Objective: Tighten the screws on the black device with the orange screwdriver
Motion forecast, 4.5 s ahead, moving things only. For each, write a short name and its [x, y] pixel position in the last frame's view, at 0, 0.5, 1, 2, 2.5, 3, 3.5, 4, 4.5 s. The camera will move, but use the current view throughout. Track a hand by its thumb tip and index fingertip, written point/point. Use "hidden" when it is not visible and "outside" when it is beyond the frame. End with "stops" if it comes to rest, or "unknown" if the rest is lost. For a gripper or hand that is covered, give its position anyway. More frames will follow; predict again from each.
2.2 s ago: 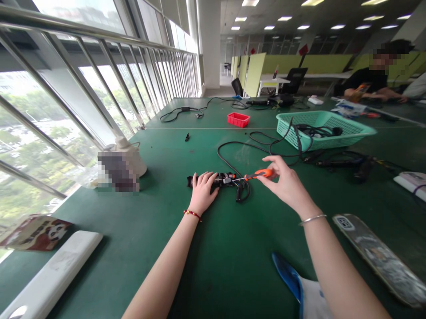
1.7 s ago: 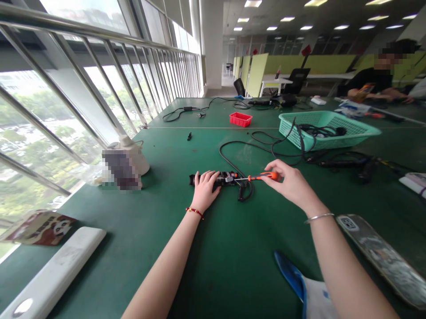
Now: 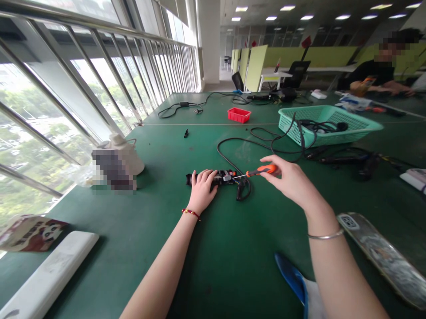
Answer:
orange-handled screwdriver: [256, 173] [257, 173] [254, 171] [252, 168] [250, 169] [249, 171] [248, 174] stops
right hand: [262, 173]/[259, 165] [264, 176]/[264, 167] [262, 175]/[260, 170] [258, 164]/[258, 163] [256, 165]/[257, 164] [252, 168]/[257, 169] [249, 171]/[255, 168] [248, 172]/[255, 169] [245, 176]/[255, 173]

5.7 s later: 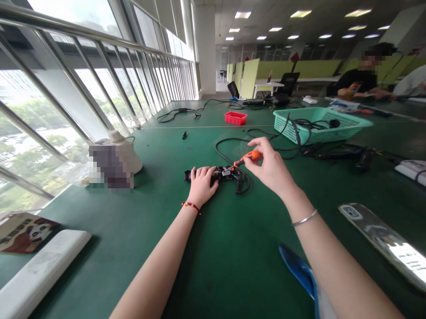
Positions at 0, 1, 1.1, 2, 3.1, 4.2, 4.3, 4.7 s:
orange-handled screwdriver: [242, 160] [241, 162] [241, 163] [242, 167] [246, 169] [251, 164] stops
left hand: [217, 180]/[217, 169] [220, 181]/[218, 171] [220, 181]/[218, 171] [221, 184]/[219, 172] stops
right hand: [245, 159]/[246, 149] [243, 164]/[242, 153] [243, 165]/[243, 155] [243, 162]/[245, 160] [245, 164]/[258, 167] [259, 164]/[255, 162] [253, 162]/[257, 164] [254, 161]/[255, 161]

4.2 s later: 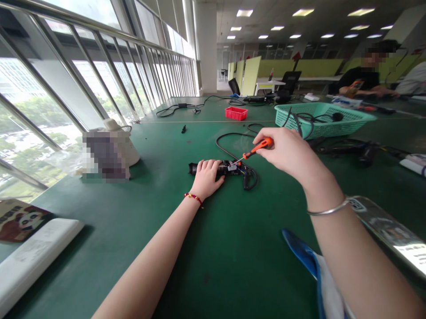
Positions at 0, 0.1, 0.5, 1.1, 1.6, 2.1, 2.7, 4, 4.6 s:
right hand: [259, 151]/[255, 149] [253, 148]/[257, 151] [255, 147]/[255, 148] [246, 149]/[253, 151] [253, 150]/[252, 148] [248, 152]/[248, 150] [245, 148]/[256, 148] [247, 151]/[247, 146] [242, 147]/[246, 146]

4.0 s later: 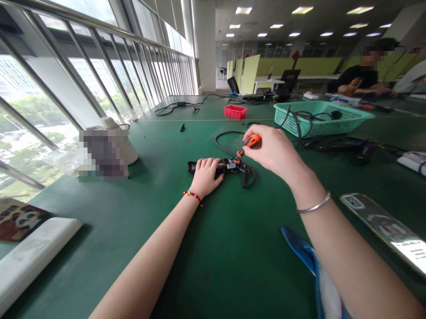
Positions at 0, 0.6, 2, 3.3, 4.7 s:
orange-handled screwdriver: [244, 149] [245, 150] [250, 159] [247, 169] [246, 169]
black corded device: [214, 166] [215, 168] [125, 175] [211, 167] [211, 167]
left hand: [222, 174]/[221, 162] [220, 173]/[220, 162] [137, 174]/[123, 170] [203, 163]/[204, 158] [216, 185]/[217, 186]
right hand: [245, 148]/[246, 143] [241, 144]/[245, 143] [248, 153]/[249, 154] [233, 171]/[231, 160] [232, 170]/[233, 161]

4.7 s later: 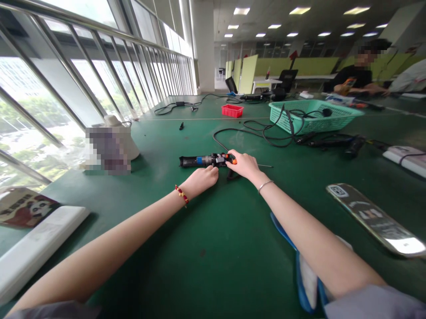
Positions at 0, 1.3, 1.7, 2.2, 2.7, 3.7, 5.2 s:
orange-handled screwdriver: [240, 162] [238, 155] [238, 154] [237, 153] [237, 153] [239, 145] [238, 175]
left hand: [212, 177]/[213, 178] [213, 155]/[216, 156] [215, 155]/[217, 156] [215, 157]/[214, 158] [214, 157]/[213, 157] [196, 154]/[202, 135] [213, 183]/[215, 185]
right hand: [228, 163]/[229, 155] [215, 164]/[227, 161] [215, 163]/[228, 160] [215, 163]/[229, 160] [215, 163]/[229, 161] [225, 154]/[236, 148] [228, 178]/[228, 168]

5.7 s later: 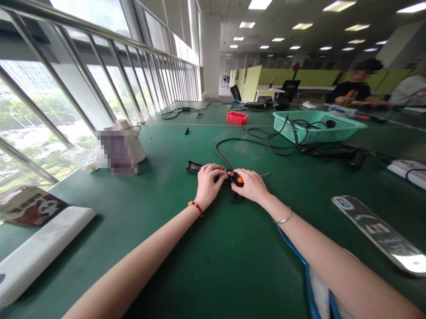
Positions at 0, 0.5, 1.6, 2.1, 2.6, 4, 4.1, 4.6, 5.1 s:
orange-handled screwdriver: [242, 181] [242, 181] [253, 157] [249, 163] stops
left hand: [226, 175]/[227, 176] [228, 178]/[229, 179] [220, 181]/[218, 167] stops
right hand: [233, 184]/[232, 176] [232, 184]/[232, 175] [248, 153]/[253, 153] [248, 155]/[253, 159] [245, 155]/[250, 160] [248, 158]/[262, 170] [247, 158]/[259, 168] [248, 159]/[259, 167] [253, 165]/[259, 168]

